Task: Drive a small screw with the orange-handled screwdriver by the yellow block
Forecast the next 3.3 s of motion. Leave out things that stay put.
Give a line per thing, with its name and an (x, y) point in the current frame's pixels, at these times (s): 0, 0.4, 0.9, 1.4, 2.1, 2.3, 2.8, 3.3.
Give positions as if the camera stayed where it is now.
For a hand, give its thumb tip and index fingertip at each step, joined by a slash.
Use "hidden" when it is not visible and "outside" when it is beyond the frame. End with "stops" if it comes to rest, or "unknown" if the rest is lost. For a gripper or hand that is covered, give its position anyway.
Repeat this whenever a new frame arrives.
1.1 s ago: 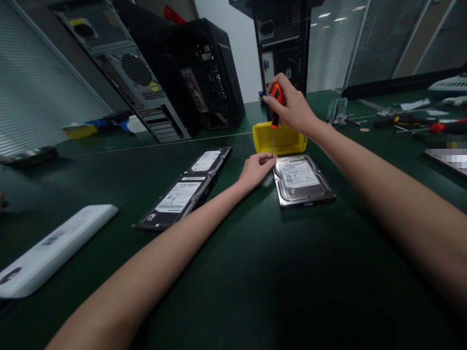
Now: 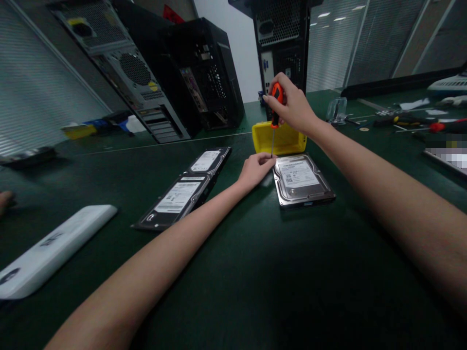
right hand: (264, 97)/(270, 95) (264, 97)/(270, 95) (267, 98)/(273, 95) (271, 98)/(274, 93) (273, 99)/(278, 94) (274, 99)/(279, 95) (276, 99)/(281, 95) (264, 99)/(271, 95)

